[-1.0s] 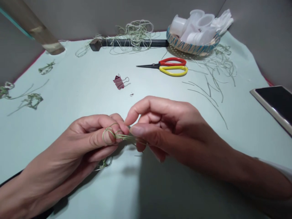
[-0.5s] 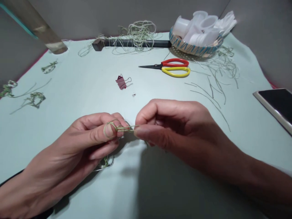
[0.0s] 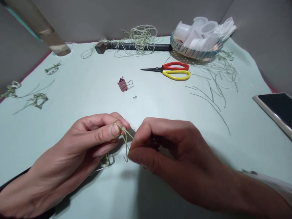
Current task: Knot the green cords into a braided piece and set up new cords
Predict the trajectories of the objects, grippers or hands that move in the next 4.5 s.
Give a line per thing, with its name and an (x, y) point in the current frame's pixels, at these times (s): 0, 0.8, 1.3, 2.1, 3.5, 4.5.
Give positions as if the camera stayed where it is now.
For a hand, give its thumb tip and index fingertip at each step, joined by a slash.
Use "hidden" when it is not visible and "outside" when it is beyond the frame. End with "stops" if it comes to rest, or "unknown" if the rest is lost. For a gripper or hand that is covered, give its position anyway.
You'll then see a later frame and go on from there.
green braided cord piece: (123, 131) (121, 125) (119, 125) (117, 126) (128, 133) (135, 143)
left hand: (138, 127)/(125, 138) (135, 124)/(123, 133) (136, 126)/(126, 129) (134, 119)/(124, 123) (138, 126)/(127, 130) (138, 136)/(133, 147)
right hand: (128, 161)/(154, 166) (141, 147)/(167, 157) (149, 163)/(168, 178) (147, 152)/(165, 165) (134, 138)/(140, 151) (140, 127)/(137, 145)

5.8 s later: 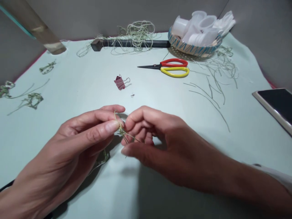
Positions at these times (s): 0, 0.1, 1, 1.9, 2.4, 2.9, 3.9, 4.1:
left hand: (125, 120)/(117, 127) (124, 121)/(116, 128) (124, 118)/(119, 123) (125, 124)/(118, 136) (122, 125)/(117, 134) (125, 123)/(121, 136) (123, 122)/(119, 135) (126, 121)/(120, 136)
right hand: (125, 145)/(132, 143) (122, 147)/(132, 149) (132, 133)/(143, 148) (135, 136)/(133, 159) (117, 143)/(121, 146) (142, 152)/(136, 131) (127, 135)/(136, 155) (130, 141)/(139, 157)

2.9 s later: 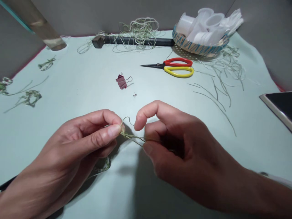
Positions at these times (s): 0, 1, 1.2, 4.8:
left hand: (128, 125)/(123, 139) (127, 125)/(122, 138) (129, 124)/(122, 140) (135, 126)/(123, 147)
right hand: (145, 156)/(140, 134) (130, 139)/(140, 161) (133, 144)/(143, 163) unknown

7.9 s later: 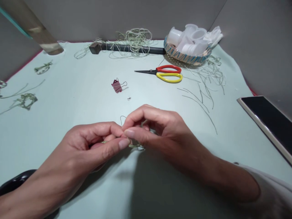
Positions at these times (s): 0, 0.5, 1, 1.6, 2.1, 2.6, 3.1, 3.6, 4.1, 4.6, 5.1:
green braided cord piece: (130, 144) (133, 144) (134, 144) (129, 139) (130, 141) (124, 131) (116, 127) (120, 121) (119, 111) (130, 137) (124, 135)
right hand: (114, 134)/(126, 136) (129, 130)/(131, 134) (126, 134)/(129, 139) (130, 122)/(138, 131) (133, 124)/(141, 136) (131, 146)/(134, 146) (136, 122)/(137, 117) (133, 124)/(145, 132) (153, 116)/(163, 131) (135, 140)/(132, 141) (132, 132)/(138, 143)

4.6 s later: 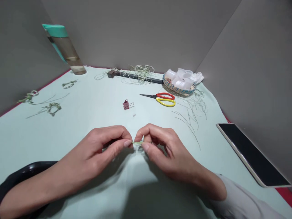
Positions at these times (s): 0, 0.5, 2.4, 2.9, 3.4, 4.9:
green braided cord piece: (136, 144) (133, 141) hidden (129, 140) (125, 135) (134, 144)
left hand: (133, 138)/(129, 155) (130, 136)/(129, 147) unknown
right hand: (140, 146)/(137, 146) (138, 140)/(142, 148) (140, 122)/(143, 130) (136, 143)/(135, 147) (146, 135)/(141, 141) (139, 133)/(140, 141)

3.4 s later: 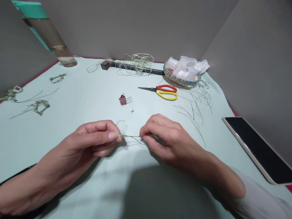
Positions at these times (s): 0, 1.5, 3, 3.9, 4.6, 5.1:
green braided cord piece: (122, 136) (132, 146) (128, 139) (125, 141) (126, 140) (129, 142)
left hand: (121, 134)/(111, 146) (135, 140)/(130, 148) (130, 139)/(129, 140) (130, 137)/(123, 148) (131, 137)/(124, 149) (136, 138)/(130, 149)
right hand: (146, 135)/(141, 141) (139, 133)/(139, 142) (133, 162)/(134, 177) (156, 129)/(154, 140) (140, 145)/(134, 156) (135, 143)/(140, 152)

